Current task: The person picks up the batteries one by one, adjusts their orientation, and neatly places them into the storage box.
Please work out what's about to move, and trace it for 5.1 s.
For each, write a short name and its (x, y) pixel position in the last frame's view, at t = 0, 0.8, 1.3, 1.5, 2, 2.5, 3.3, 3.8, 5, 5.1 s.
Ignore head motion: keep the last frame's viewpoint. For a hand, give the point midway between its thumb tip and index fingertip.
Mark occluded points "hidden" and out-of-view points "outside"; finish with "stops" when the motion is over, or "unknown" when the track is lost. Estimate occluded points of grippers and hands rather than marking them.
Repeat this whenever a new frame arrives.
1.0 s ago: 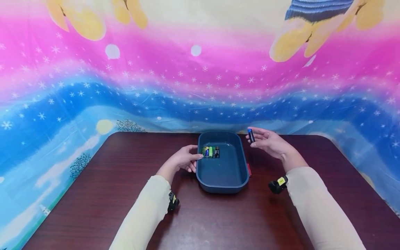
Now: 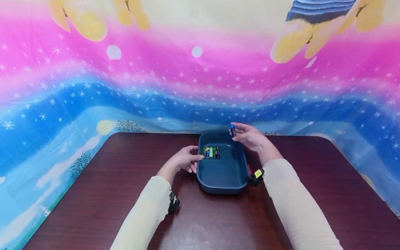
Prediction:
blue and black battery: (233, 131) (227, 133) (223, 135) (223, 138) (221, 142) (221, 149) (221, 151) stops
right hand: (235, 131) (229, 133) (226, 136) (225, 138) (223, 143) (223, 151) (222, 154) (222, 154) (228, 138) (231, 135)

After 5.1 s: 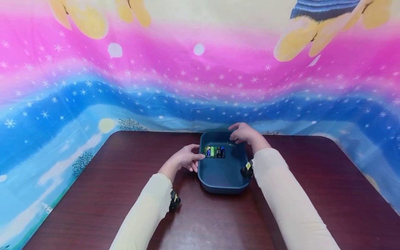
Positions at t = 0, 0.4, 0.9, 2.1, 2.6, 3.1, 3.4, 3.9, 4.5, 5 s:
red battery: hidden (251, 171) (251, 170) (260, 166) (261, 148) (256, 140) (254, 137) (249, 134) (242, 133) (236, 133)
right hand: (232, 134) (247, 145) (252, 171) (261, 168) (262, 150) (258, 141) (256, 139) (252, 136) (244, 135) (239, 134)

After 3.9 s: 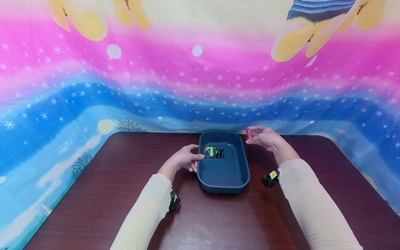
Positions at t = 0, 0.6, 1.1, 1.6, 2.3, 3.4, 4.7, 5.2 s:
red battery: (248, 134) (240, 133) (235, 133) (229, 134) (227, 136) (227, 144) (226, 150) hidden
right hand: (251, 136) (243, 135) (237, 134) (231, 135) (228, 137) (228, 150) (229, 158) unknown

